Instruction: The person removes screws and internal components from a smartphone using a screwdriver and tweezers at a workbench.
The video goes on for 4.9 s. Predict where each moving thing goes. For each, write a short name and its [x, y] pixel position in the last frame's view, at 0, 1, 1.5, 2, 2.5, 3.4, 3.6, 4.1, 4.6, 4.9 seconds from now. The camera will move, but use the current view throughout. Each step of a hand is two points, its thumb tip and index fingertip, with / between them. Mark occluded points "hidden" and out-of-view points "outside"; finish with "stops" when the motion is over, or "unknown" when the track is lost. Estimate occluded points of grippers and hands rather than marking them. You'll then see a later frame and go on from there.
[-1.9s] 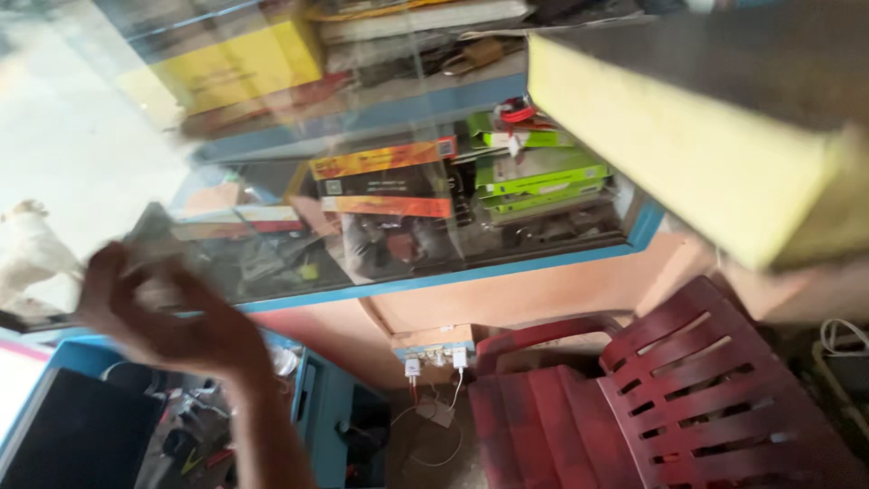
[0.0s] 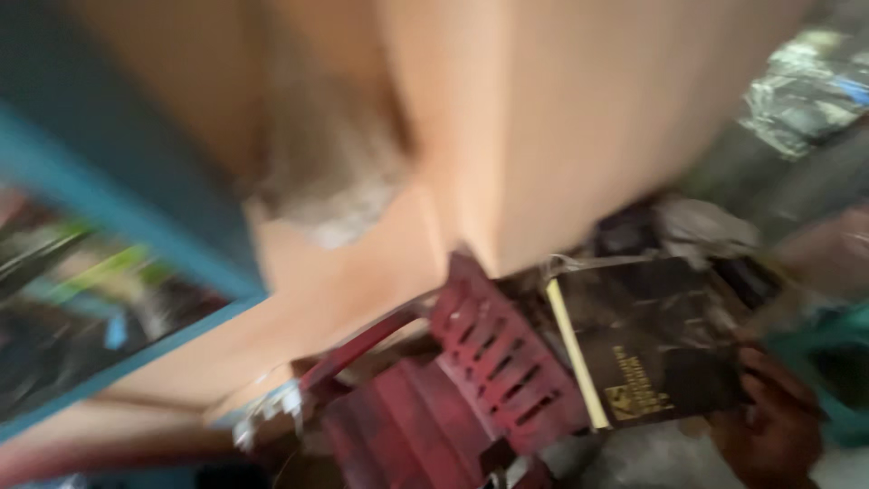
black and yellow earphone box of small parts: [645, 342] outside outside [293, 414] [250, 282] [229, 212] [198, 187] [236, 191] [273, 187] [319, 217]
left hand: [133, 308]/[100, 286] outside outside outside [216, 436]/[209, 424] [232, 355]/[228, 357] [228, 347]/[224, 350] [238, 343]/[237, 350] [257, 334]/[257, 343] [276, 331]/[274, 340]
right hand: [722, 387]/[740, 358] outside outside [323, 374]/[319, 363] [267, 239]/[266, 240] [247, 176]/[239, 181] [223, 164]/[207, 152] [241, 155]/[234, 171] [283, 149]/[278, 163] [339, 183]/[329, 192]

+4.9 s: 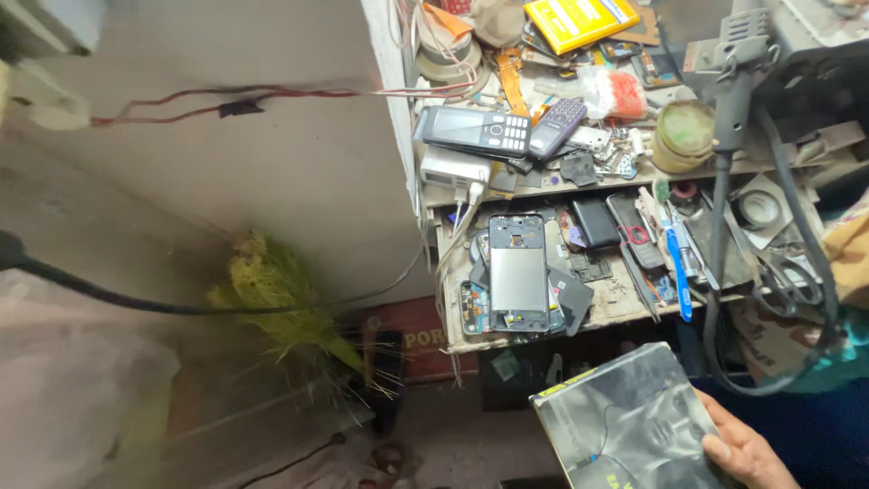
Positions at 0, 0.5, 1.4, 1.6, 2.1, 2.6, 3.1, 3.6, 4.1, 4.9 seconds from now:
black and yellow earphone box of small parts: [631, 424] [612, 444] [613, 439] [616, 444] [593, 433] [583, 433] [571, 448] [571, 445] [570, 450] [570, 454]
left hand: [479, 457]/[473, 446] [516, 465]/[508, 451] [562, 437]/[545, 383] [586, 488]/[549, 403] [532, 445]/[528, 445] [529, 478]/outside outside outside outside/[567, 469] [560, 487]/[552, 470]
right hand: [706, 441]/[675, 394] [681, 449]/[656, 399] [706, 426]/[634, 396] [695, 388]/[622, 384] [635, 360]/[595, 383] [586, 367]/[583, 378] [595, 402]/[598, 389] [599, 470]/[590, 455] [615, 474]/[609, 461] [635, 458]/[624, 443]

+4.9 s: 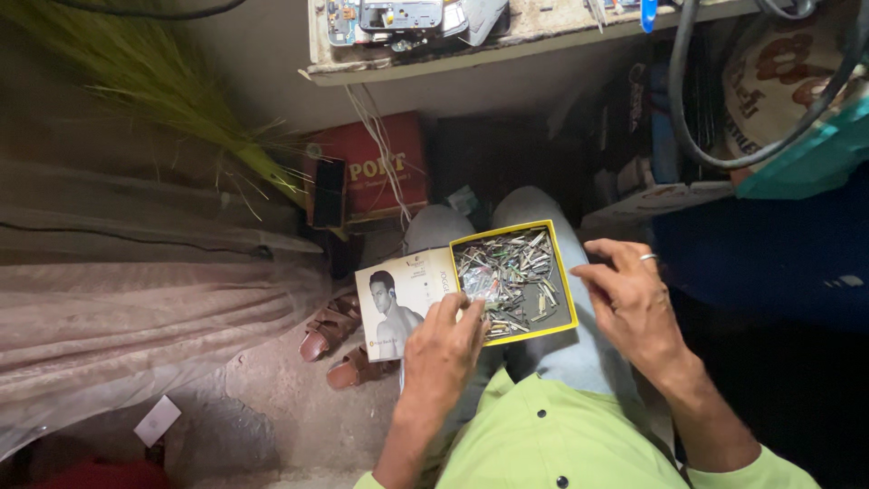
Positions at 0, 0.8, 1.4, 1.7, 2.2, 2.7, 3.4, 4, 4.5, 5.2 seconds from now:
left hand: [489, 325]/[479, 306] [470, 304]/[469, 289] [466, 310]/[465, 296] [464, 307]/[463, 293] [467, 311]/[466, 296] [472, 314]/[473, 300] [490, 317]/[490, 287] [526, 322]/[521, 283] [537, 307]/[527, 270] [533, 313]/[521, 293]
right hand: [591, 286]/[578, 268] [545, 316]/[533, 303] [527, 305]/[526, 296] [537, 317]/[527, 304] [513, 325]/[506, 314] [532, 319]/[534, 306] [525, 303]/[530, 292] [572, 295]/[571, 277] [560, 299]/[555, 280] [577, 301]/[570, 279]

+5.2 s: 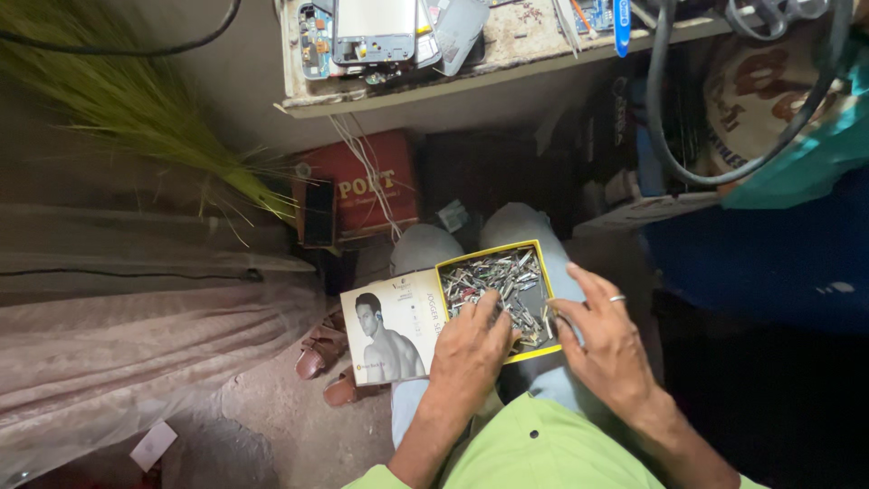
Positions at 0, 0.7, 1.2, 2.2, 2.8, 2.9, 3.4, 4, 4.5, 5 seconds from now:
black and yellow earphone box of small parts: [492, 303] [489, 306] [483, 310] [483, 337] [475, 349] stops
dark smartphone frame: [375, 23] [375, 23] [375, 23] [375, 23] [375, 23] [375, 23] [375, 23] [386, 4] [432, 92] [482, 237]
left hand: [518, 338]/[505, 318] [516, 350]/[508, 330] [513, 343]/[501, 317] [515, 352]/[513, 330] [507, 315]/[501, 313] [506, 311]/[499, 311] [438, 202]/[426, 197] [344, 27]/[337, 37] [401, 131]/[391, 155] [423, 244]/[399, 259]
right hand: [560, 326]/[552, 303] [546, 327]/[534, 307] [526, 322]/[528, 308] [530, 340]/[534, 323] [519, 320]/[523, 305] [517, 319]/[523, 303] [535, 309]/[541, 303] [558, 310]/[561, 304] [540, 233]/[535, 230] [520, 259]/[527, 253]

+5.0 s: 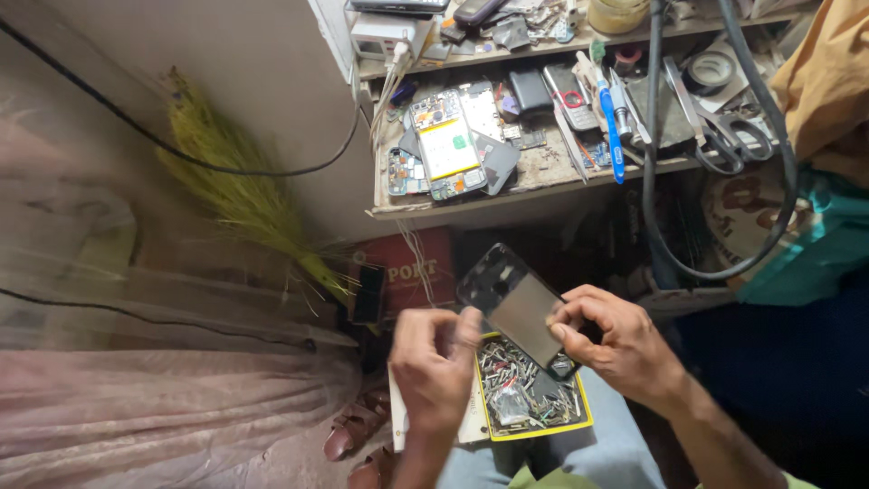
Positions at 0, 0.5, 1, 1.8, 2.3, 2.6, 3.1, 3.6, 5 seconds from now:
dark smartphone frame: [524, 311] [538, 363] [540, 370] [539, 379] [537, 381] stops
left hand: [476, 314]/[454, 326] [506, 344]/[508, 326] [513, 349]/[515, 335] [518, 360]/[518, 341] [516, 363]/[517, 344] [513, 365]/[516, 345] [510, 363]/[512, 346] [506, 363]/[511, 349] [502, 366]/[507, 351]
right hand: [556, 332]/[562, 327] [566, 349]/[568, 341] [541, 345]/[552, 332] [531, 350]/[549, 340] [532, 349]/[543, 334] [530, 353]/[532, 339] [527, 355]/[528, 342] stops

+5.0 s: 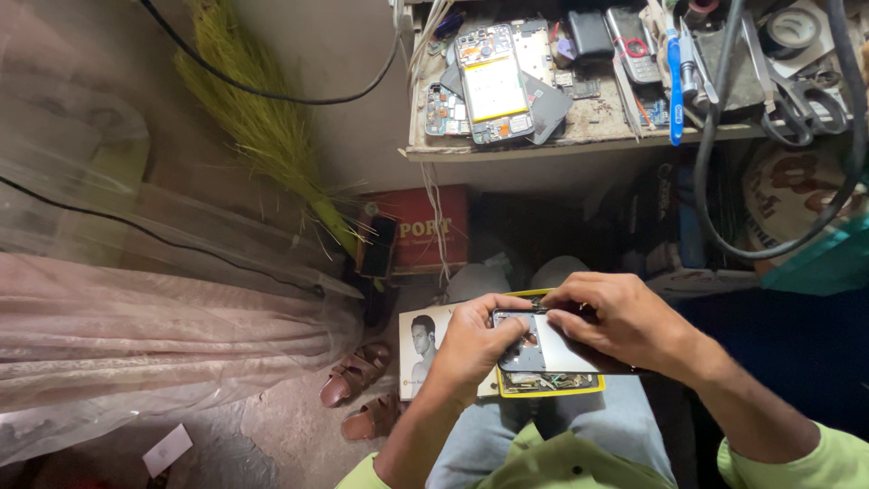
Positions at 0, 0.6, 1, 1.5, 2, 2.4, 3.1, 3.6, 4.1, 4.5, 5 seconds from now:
dark smartphone frame: [559, 341] [556, 355] [554, 358] [552, 357] [552, 362] [553, 362] [552, 366] [550, 374] stops
left hand: [527, 321]/[532, 308] [532, 321]/[523, 322] [530, 330]/[514, 321] [538, 357]/[518, 347] [544, 362]/[530, 351] [537, 360]/[527, 348] [541, 364]/[529, 352] [520, 341]/[522, 339] stops
right hand: [556, 317]/[551, 303] [544, 324]/[548, 308] [550, 335]/[554, 313] [555, 355]/[567, 337] [560, 359]/[567, 343] [558, 361]/[562, 343] [557, 370]/[557, 349] [552, 346]/[541, 329] [540, 348]/[538, 329] stops

